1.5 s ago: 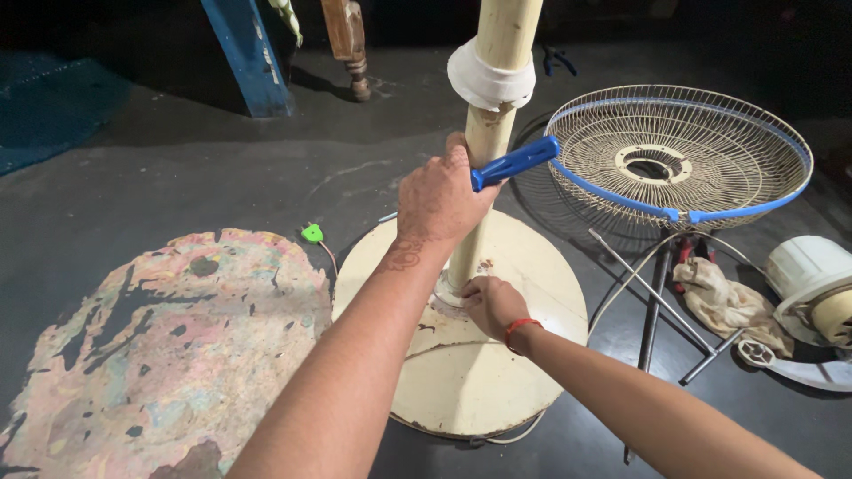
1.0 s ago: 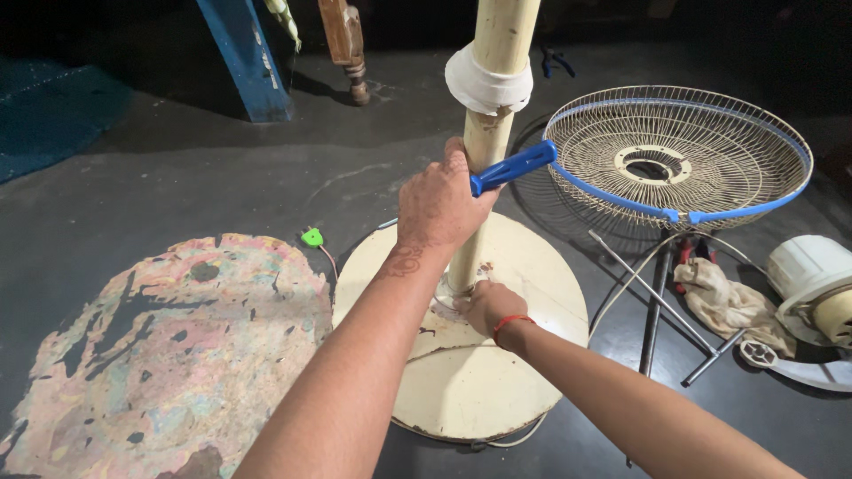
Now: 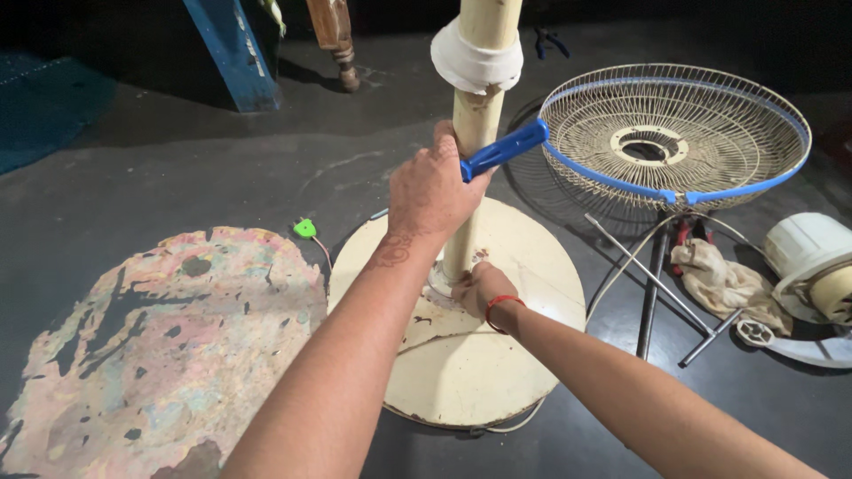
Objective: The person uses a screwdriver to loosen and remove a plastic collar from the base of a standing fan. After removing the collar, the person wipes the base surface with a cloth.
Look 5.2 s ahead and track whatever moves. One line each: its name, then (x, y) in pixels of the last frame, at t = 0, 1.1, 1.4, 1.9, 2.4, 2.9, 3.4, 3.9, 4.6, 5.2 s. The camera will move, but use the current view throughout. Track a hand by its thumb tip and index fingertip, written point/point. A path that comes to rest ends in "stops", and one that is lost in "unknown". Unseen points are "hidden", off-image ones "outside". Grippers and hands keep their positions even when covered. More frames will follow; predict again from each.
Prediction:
blue-handled screwdriver: (479, 162) (480, 163) (480, 160) (480, 162) (477, 161) (478, 160) (449, 239) (479, 275) (553, 281) (540, 282)
left hand: (492, 166)/(454, 137) (493, 167)/(455, 136) (492, 166)/(454, 134) (491, 168)/(453, 134) (489, 165)/(449, 131) (492, 164)/(451, 139) (437, 247)/(430, 234) (473, 289)/(473, 277) (434, 289)/(443, 284) (448, 297)/(450, 293)
right hand: (470, 282)/(470, 286) (461, 294)/(460, 288) (450, 293)/(465, 289) (454, 289)/(473, 285) (462, 292)/(463, 292) (482, 278)/(473, 277) (488, 239)/(475, 247) (484, 290)/(484, 295) (569, 293)/(568, 279) (553, 294)/(555, 279)

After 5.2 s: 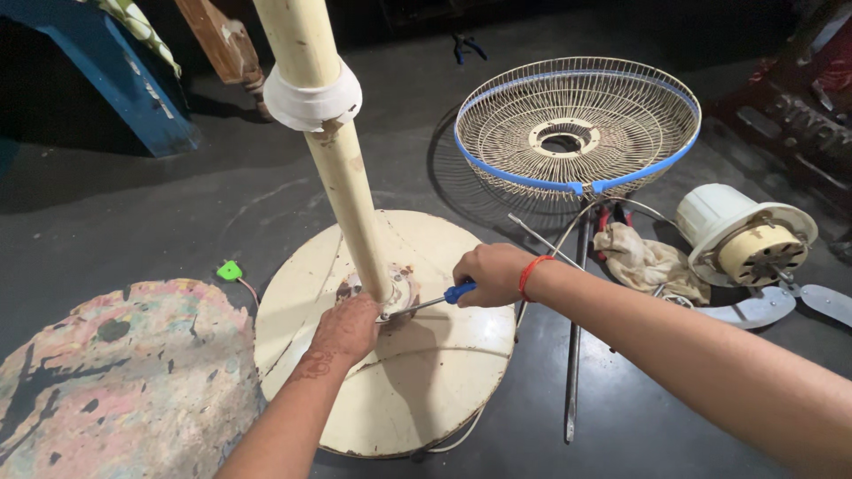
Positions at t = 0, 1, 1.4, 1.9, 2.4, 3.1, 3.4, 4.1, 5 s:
left hand: (371, 323)/(374, 317) (382, 322)/(382, 309) (382, 317)/(384, 304) (384, 319)/(380, 311) (394, 296)/(381, 317) (383, 311)/(381, 298) (378, 317)/(370, 295) (362, 308)/(358, 304) (380, 320)/(384, 306)

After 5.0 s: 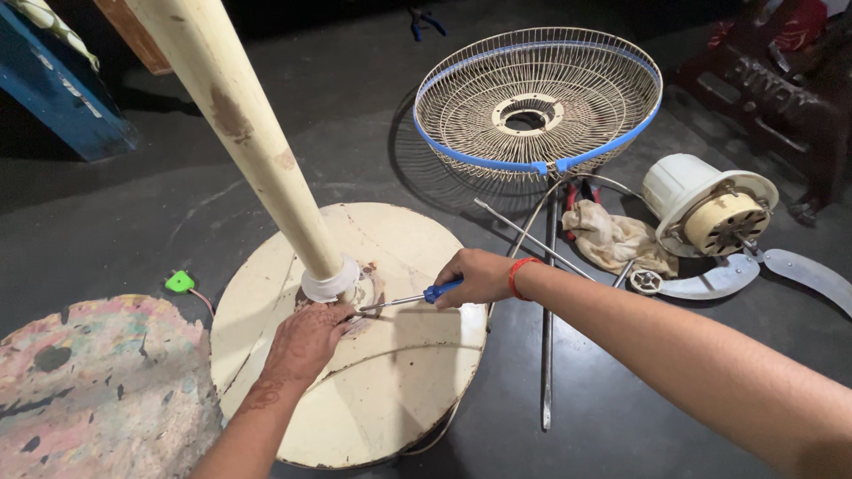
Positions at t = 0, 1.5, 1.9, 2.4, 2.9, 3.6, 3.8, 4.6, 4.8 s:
left hand: (346, 328)/(350, 311) (343, 323)/(337, 320) (340, 319)/(338, 318) (338, 316)/(340, 315) (350, 325)/(350, 308) (346, 322)/(347, 312) (350, 319)/(348, 309) (340, 320)/(342, 307) (337, 317)/(347, 294)

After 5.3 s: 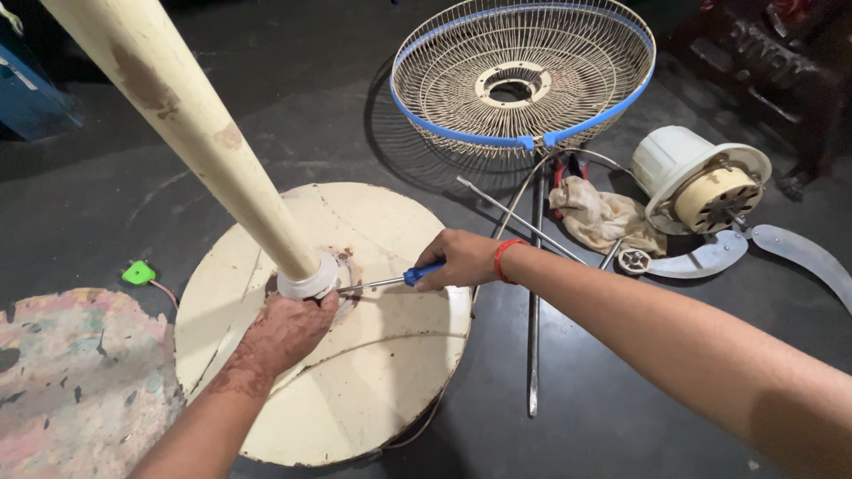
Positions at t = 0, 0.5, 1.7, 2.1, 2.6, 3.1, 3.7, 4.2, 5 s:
blue-handled screwdriver: (409, 277) (446, 247) (478, 282) stops
left hand: (328, 311)/(326, 300) (321, 312)/(322, 312) (316, 315)/(328, 305) (309, 317)/(326, 308) (303, 312)/(320, 299) (317, 308)/(312, 305) stops
right hand: (420, 289)/(418, 277) (452, 262)/(449, 254) (332, 323)/(332, 310) (329, 319)/(334, 312) (349, 325)/(340, 304) (346, 322)/(333, 305) (328, 318)/(331, 308) (346, 323)/(337, 307) (338, 324)/(321, 301)

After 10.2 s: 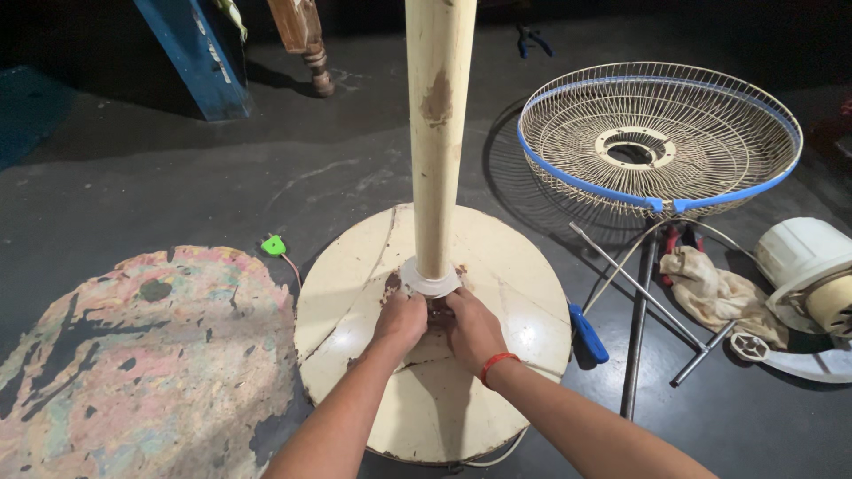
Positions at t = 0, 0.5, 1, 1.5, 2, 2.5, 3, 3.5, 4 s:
left hand: (418, 293)/(418, 314) (421, 295)/(423, 316) (421, 295)/(424, 318) (420, 296)/(422, 317) (421, 298)/(423, 323) (417, 292)/(409, 299) stops
right hand: (454, 323)/(441, 304) (441, 316)/(443, 309) (450, 325)/(436, 306) (440, 316)/(442, 308) (437, 325)/(444, 309) (444, 319)/(439, 307) (439, 322)/(442, 309) (446, 321)/(444, 311) (435, 319)/(441, 304)

